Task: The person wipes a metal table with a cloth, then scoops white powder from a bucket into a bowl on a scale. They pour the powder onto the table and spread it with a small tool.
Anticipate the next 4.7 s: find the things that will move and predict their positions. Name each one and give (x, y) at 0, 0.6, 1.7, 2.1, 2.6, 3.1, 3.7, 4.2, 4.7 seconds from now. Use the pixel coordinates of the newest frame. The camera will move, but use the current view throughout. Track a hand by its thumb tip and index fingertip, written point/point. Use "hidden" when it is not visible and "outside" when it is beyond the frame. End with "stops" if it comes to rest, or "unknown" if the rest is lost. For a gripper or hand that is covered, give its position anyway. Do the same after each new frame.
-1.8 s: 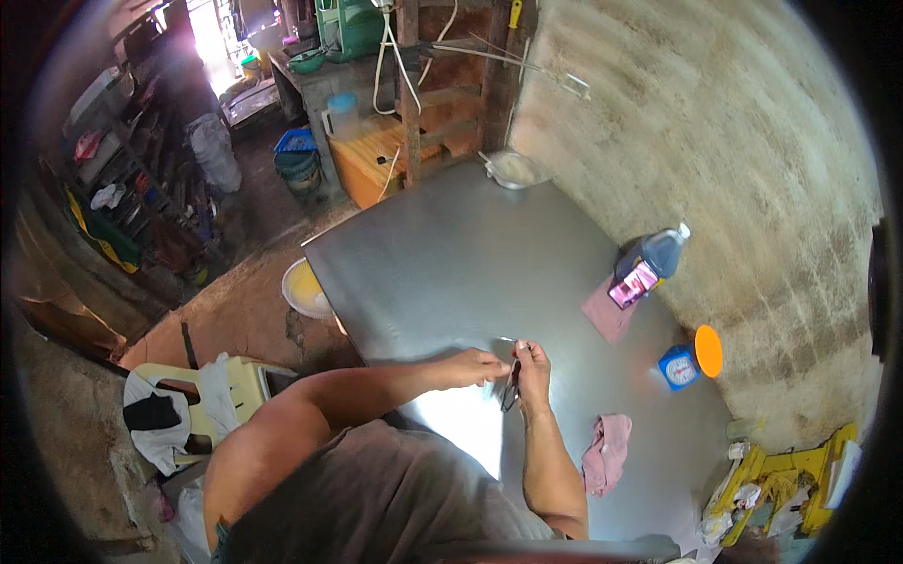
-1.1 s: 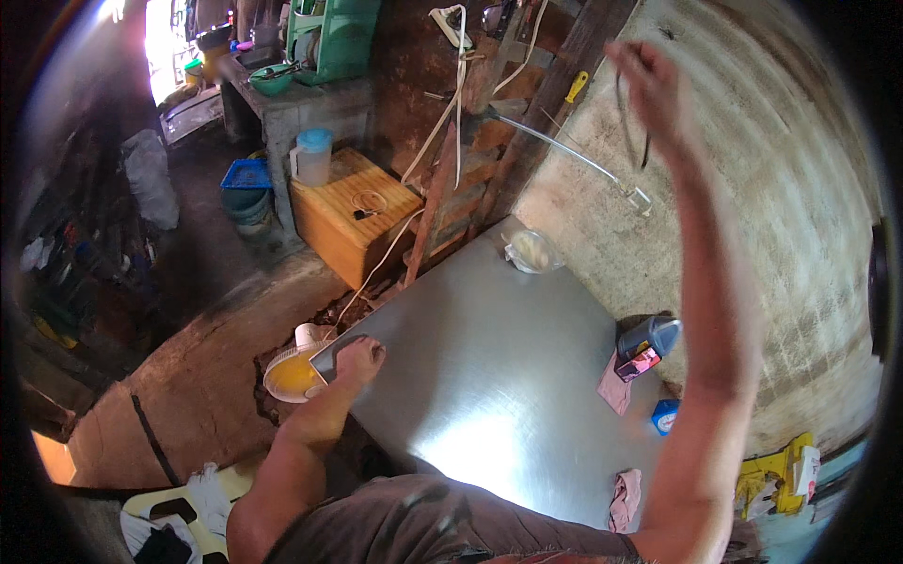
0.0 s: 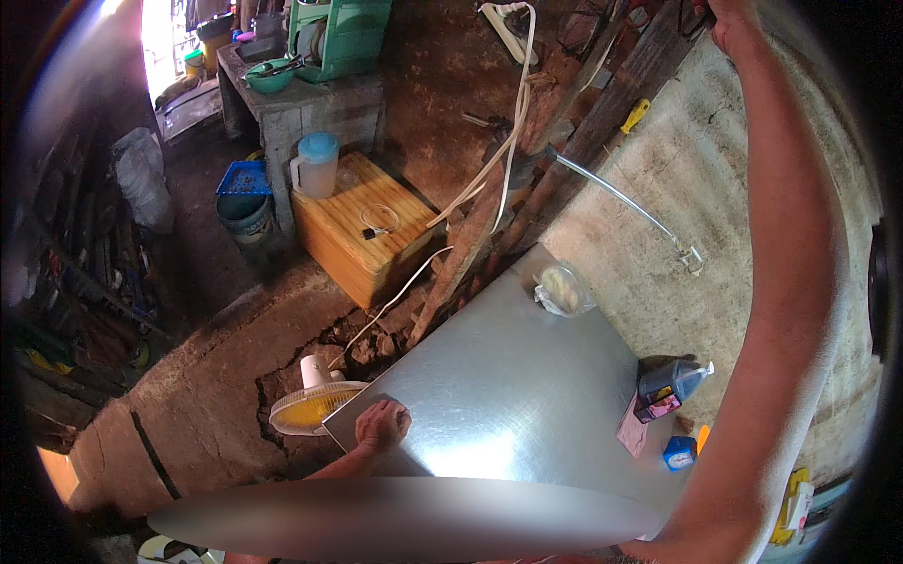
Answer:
black-framed eyeglasses: (693, 18) (700, 26) (770, 60) (740, 60) (740, 65) (736, 61) (715, 61) (710, 71) (670, 57)
left hand: (405, 416)/(400, 413) (405, 415)/(400, 413) (438, 411)/(434, 409) (408, 413)/(402, 409) (405, 412)/(401, 410) (405, 412)/(401, 410) outside outside outside
right hand: outside outside (767, 20)/(771, 32) outside/(717, 1) outside/(718, 6) outside/(723, 9) outside/(710, 1) outside/(707, 1) outside

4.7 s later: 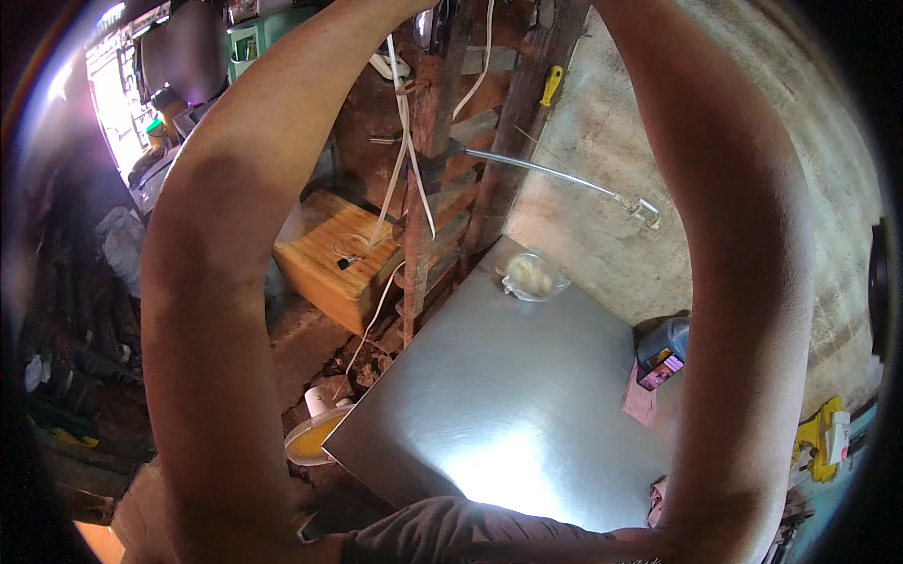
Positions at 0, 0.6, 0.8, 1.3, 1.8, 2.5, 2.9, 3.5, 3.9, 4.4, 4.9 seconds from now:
black-framed eyeglasses: (538, 14) (480, 24) (480, 32) hidden hidden hidden hidden hidden hidden hidden hidden
crumpled pink cloth: (657, 501) (657, 501) (657, 501) (657, 501) (679, 507) (675, 535) (630, 430) (486, 462) (662, 516) (680, 425) (670, 429)
left hand: outside (368, 76)/(362, 56) (345, 219)/(340, 194) (448, 454)/(451, 446) (500, 521)/(501, 512) (443, 483)/(411, 470) (455, 481)/(428, 466) (451, 480)/(420, 464) (530, 502)/(525, 476) (616, 480)/(610, 456) (706, 426)/(704, 405)
right hand: outside outside (546, 32)/(554, 12) (555, 553)/(576, 551) (643, 510)/(667, 497) (657, 547)/(671, 541) (612, 443)/(623, 431) (480, 477)/(477, 459) (640, 533)/(649, 525) (659, 434)/(666, 426) (651, 445)/(656, 431)

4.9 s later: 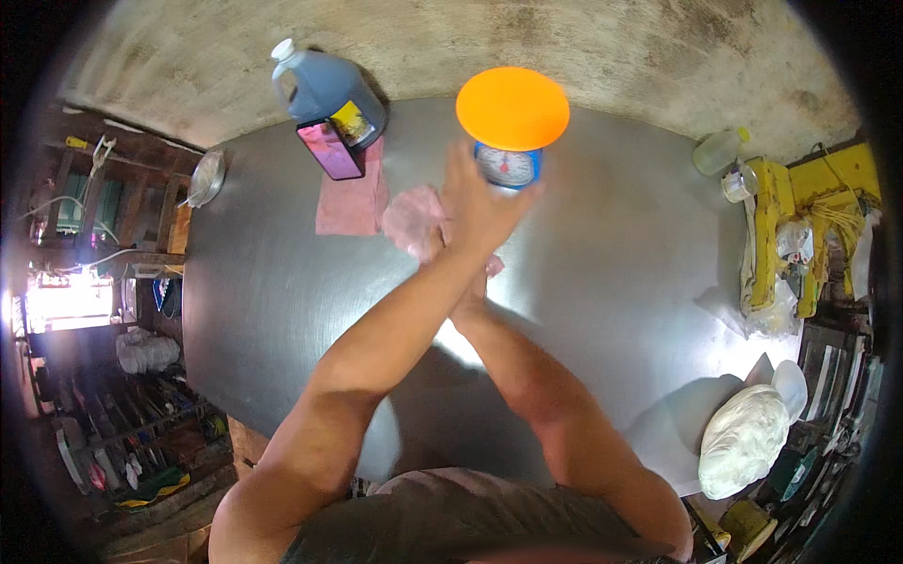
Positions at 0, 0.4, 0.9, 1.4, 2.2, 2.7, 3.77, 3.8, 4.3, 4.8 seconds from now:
crumpled pink cloth: (420, 223) (408, 206) (607, 132) (719, 214) (672, 378) (674, 473) (582, 548) (574, 538) (594, 532) (509, 532)
small blue scale with orange plate: (509, 145) (510, 137) (478, 117) (500, 137) (496, 145) stops
left hand: (530, 179)/(476, 143) (529, 143)/(502, 119) (491, 120)/(447, 111) (518, 143)/(483, 104) (323, 392)/(292, 384) (341, 397)/(308, 386) (340, 432)/(317, 412) (343, 434)/(320, 415) (379, 456)/(351, 437) (491, 482)/(482, 458)
right hand: (425, 256)/(432, 226) (407, 239)/(406, 204) (604, 147)/(608, 126) (708, 230)/(722, 226) (650, 386)/(674, 382) (654, 465)/(660, 468) (589, 546)/(596, 544) (587, 545)/(593, 541) (598, 529)/(604, 525) (550, 516)/(574, 493)

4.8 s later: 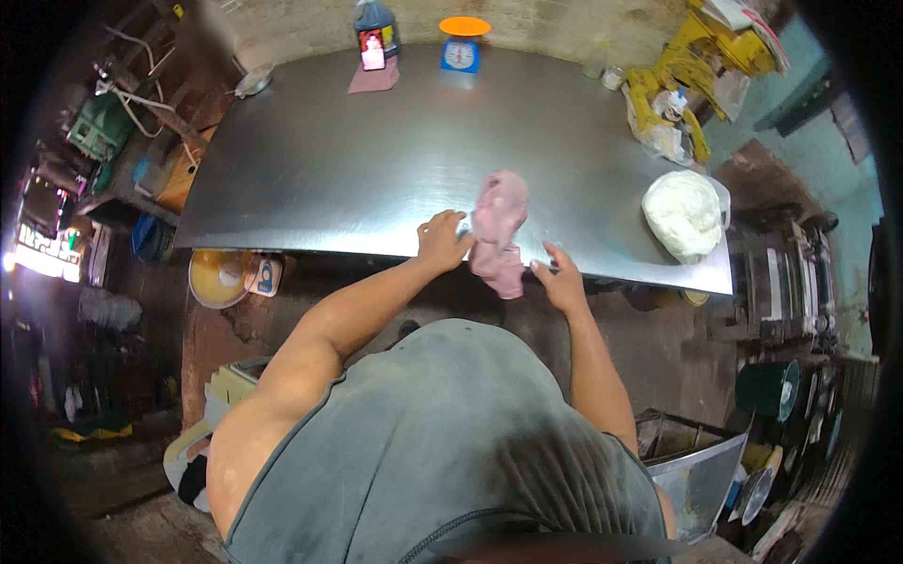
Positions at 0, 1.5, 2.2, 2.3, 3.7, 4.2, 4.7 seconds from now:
crumpled pink cloth: (498, 230) (589, 210) (613, 197) (613, 197) hidden hidden hidden
left hand: (471, 236)/(461, 216) (584, 195)/(572, 193) (618, 113)/(611, 117) (672, 111)/(665, 115) (752, 333)/(748, 328) (808, 325)/(809, 321) (818, 315)/(819, 308)
right hand: (534, 264)/(549, 243) (613, 397)/(609, 404) (645, 403)/(642, 408) (666, 401)/(663, 405) (749, 412)/(745, 416) (757, 413)/(753, 417) (763, 416)/(760, 419)

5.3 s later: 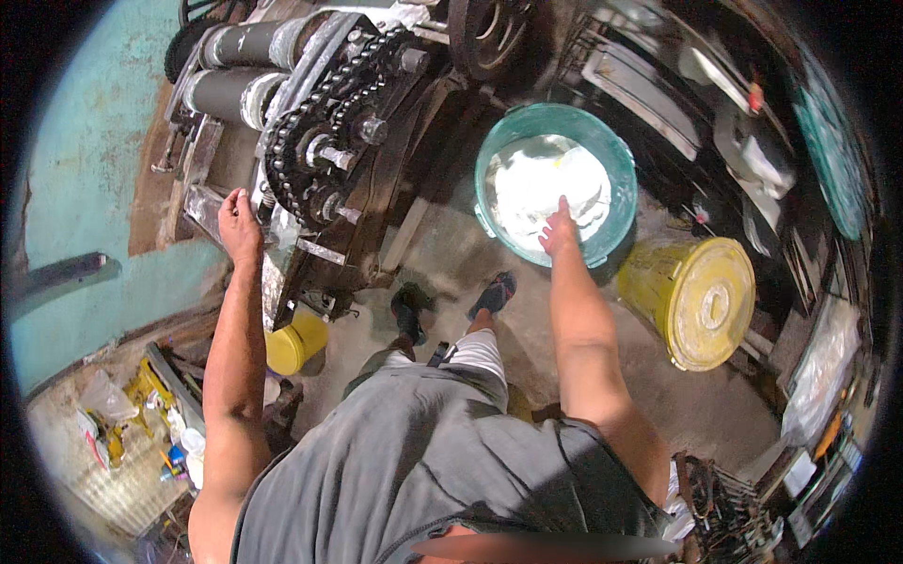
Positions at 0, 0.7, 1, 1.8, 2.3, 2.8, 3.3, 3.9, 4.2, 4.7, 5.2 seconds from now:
white plastic jug scoop: (576, 190) (604, 182) (557, 188) (532, 182) (561, 196) (576, 201) (586, 403) outside outside outside outside
left hand: (241, 191)/(240, 190) (234, 208)/(237, 207) (235, 216)/(239, 211) (237, 227)/(233, 212) (237, 210)/(242, 209) (244, 191)/(246, 186) (278, 175)/(270, 155) (298, 126)/(292, 114) stops
right hand: (563, 196)/(554, 213) (596, 198)/(610, 192) (558, 205)/(570, 200) (525, 201)/(540, 194) (565, 216)/(568, 213) (582, 242)/(581, 238) (578, 432)/(576, 434) outside outside outside outside

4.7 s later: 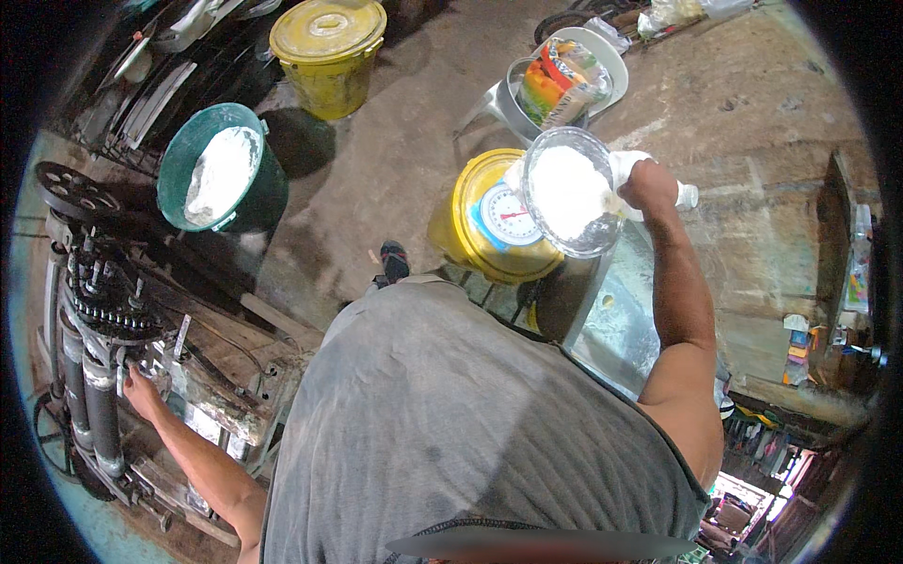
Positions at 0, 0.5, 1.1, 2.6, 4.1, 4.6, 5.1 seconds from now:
white plastic jug scoop: (631, 180) (635, 186) (610, 186) (645, 187) (239, 163) (246, 190) (222, 160)
left hand: (130, 362)/(130, 376) (130, 362)/(131, 372) (131, 361)/(131, 372) (135, 359)/(133, 368) (195, 449)/(192, 457) (208, 458)/(202, 466) (176, 436)/(184, 437)
right hand: (629, 187)/(639, 180) (631, 200)/(645, 195) (610, 195)/(614, 192) (653, 196)/(668, 197) (252, 166)/(252, 161) (248, 192)/(250, 185) (231, 151)/(234, 152)

